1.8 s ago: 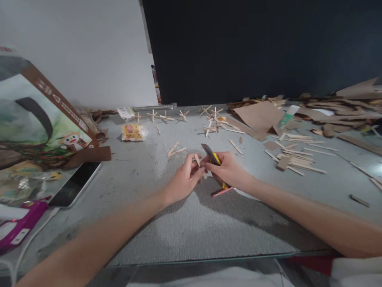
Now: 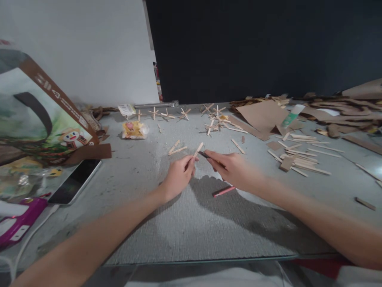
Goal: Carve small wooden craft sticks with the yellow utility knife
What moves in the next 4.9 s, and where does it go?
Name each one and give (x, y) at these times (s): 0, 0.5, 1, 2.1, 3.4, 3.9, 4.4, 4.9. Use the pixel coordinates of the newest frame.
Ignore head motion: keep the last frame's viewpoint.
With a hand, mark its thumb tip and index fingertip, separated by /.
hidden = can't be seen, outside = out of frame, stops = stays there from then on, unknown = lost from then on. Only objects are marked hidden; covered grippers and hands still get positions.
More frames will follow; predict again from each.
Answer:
yellow and black utility knife: (209, 158) (208, 157) (214, 164) (220, 174) (222, 177) (219, 176) (224, 172) (217, 157)
left hand: (194, 159)/(199, 164) (194, 160)/(198, 165) (192, 161)/(196, 168) (193, 159)/(195, 166) (195, 161)/(198, 157) (197, 156)/(196, 157) (199, 155)/(197, 157) (203, 158)/(200, 160)
right hand: (210, 161)/(201, 155) (211, 163)/(201, 156) (206, 162)/(206, 170) (200, 160)/(200, 164) (202, 165)/(200, 169) (200, 162)/(204, 167) (202, 161)/(206, 165) (203, 160)/(206, 161)

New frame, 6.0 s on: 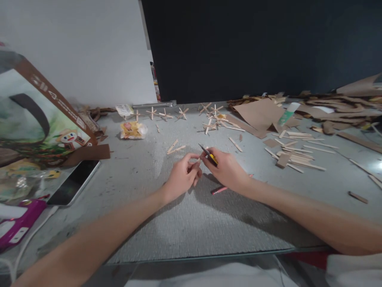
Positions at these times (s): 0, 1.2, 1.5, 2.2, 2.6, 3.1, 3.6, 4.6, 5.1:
yellow and black utility knife: (211, 158) (205, 166) (205, 159) (205, 161) (207, 161) (212, 157) (209, 162) (208, 159) (214, 156)
small wooden craft stick: (199, 160) (185, 149) (191, 149) (194, 151) (195, 152) (191, 158) (190, 152) (191, 149) (194, 153)
left hand: (203, 162)/(202, 162) (188, 149)/(187, 151) (192, 154)/(192, 152) (191, 155)/(194, 157) (191, 154)/(193, 159) (200, 158)/(196, 162) (200, 156)/(196, 162) (194, 158)/(194, 162) (192, 159)/(195, 159)
right hand: (203, 158)/(205, 160) (197, 167)/(198, 165) (206, 162)/(202, 160) (206, 162)/(203, 162) (207, 162)/(203, 162) (203, 158)/(213, 165) (197, 160)/(205, 169) (203, 163)/(203, 158) (204, 159)/(205, 152)

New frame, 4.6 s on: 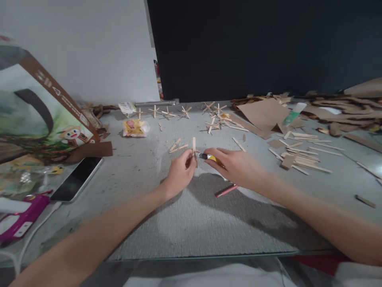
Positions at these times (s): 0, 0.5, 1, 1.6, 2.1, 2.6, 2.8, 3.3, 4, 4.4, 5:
yellow and black utility knife: (211, 159) (218, 156) (215, 158) (213, 156) (209, 160) (209, 161) (211, 162) (212, 164) (219, 175) (221, 163) (220, 157)
small wooden craft stick: (194, 147) (197, 152) (196, 154) (189, 150) (194, 150) (196, 150) (196, 150) (196, 151) (193, 147) (195, 148) (204, 153)
left hand: (197, 157)/(197, 161) (195, 158)/(198, 158) (203, 160)/(198, 155) (196, 156)/(193, 157) (196, 158)/(197, 163) (195, 158)/(197, 165) (195, 158)/(196, 165) (196, 159)/(196, 169) (202, 156)/(199, 164) (203, 155)/(196, 152) (210, 162)/(202, 165)
right hand: (206, 162)/(205, 157) (207, 158)/(208, 152) (205, 160)/(215, 166) (208, 160)/(208, 162) (208, 162)/(207, 167) (208, 164)/(207, 169) (206, 163)/(210, 172) (206, 165)/(209, 173) (201, 163)/(205, 169) (205, 154)/(214, 162) (200, 157)/(206, 160)

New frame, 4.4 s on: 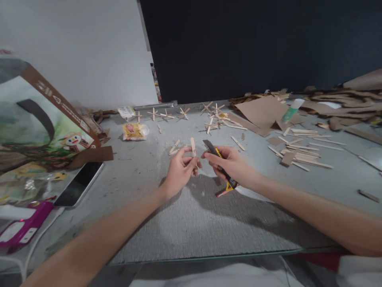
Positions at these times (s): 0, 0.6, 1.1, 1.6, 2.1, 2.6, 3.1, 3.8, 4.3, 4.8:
yellow and black utility knife: (220, 163) (219, 157) (219, 158) (221, 164) (216, 157) (209, 161) (206, 167) (205, 168) (204, 170) (203, 171)
small wooden craft stick: (193, 149) (203, 153) (203, 156) (203, 151) (199, 150) (197, 163) (195, 168) stops
left hand: (202, 155)/(195, 153) (209, 162)/(201, 165) (205, 164)/(200, 167) (206, 160)/(201, 164) (201, 157)/(200, 158) (196, 163)/(199, 166) (195, 168)/(201, 163) (196, 171)/(201, 166) (197, 173)/(200, 168) (200, 172)/(202, 166)
right hand: (203, 155)/(213, 162) (199, 158)/(205, 160) (201, 160)/(206, 162) (204, 154)/(208, 156) (213, 159)/(207, 155) (211, 163)/(208, 162) (214, 169)/(205, 165) (212, 171)/(205, 167) (218, 176)/(205, 166) (218, 186)/(206, 171)

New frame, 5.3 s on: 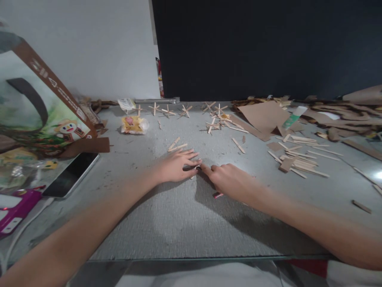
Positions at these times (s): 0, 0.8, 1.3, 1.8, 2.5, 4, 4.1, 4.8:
yellow and black utility knife: (202, 170) (202, 170) (201, 171) (211, 157) (210, 164) (216, 155) (213, 158) (209, 162)
left hand: (197, 171)/(203, 164) (199, 171)/(203, 164) (199, 171)/(203, 160) (199, 172)/(198, 162) (191, 165)/(189, 171) (206, 170)/(200, 171) (205, 169)/(200, 170) (200, 172)/(199, 166)
right hand: (215, 188)/(202, 166) (215, 189)/(205, 169) (214, 192)/(206, 171) (217, 162)/(208, 155) (205, 168)/(212, 173) (219, 159)/(216, 159) (218, 159)/(214, 161) (215, 163)/(207, 162)

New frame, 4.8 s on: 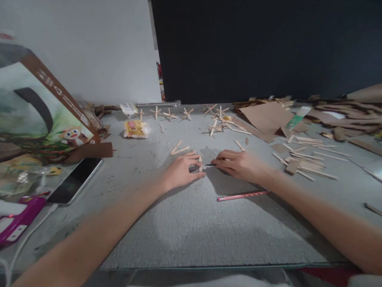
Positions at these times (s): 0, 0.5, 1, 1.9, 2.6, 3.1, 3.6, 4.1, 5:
right hand: (219, 166)/(210, 166) (215, 169)/(208, 168) (214, 169)/(207, 169) (215, 170)/(209, 171) (222, 165)/(215, 172) (212, 170)/(207, 171) (213, 170)/(209, 171) (217, 170)/(211, 170) (221, 171)/(215, 175)

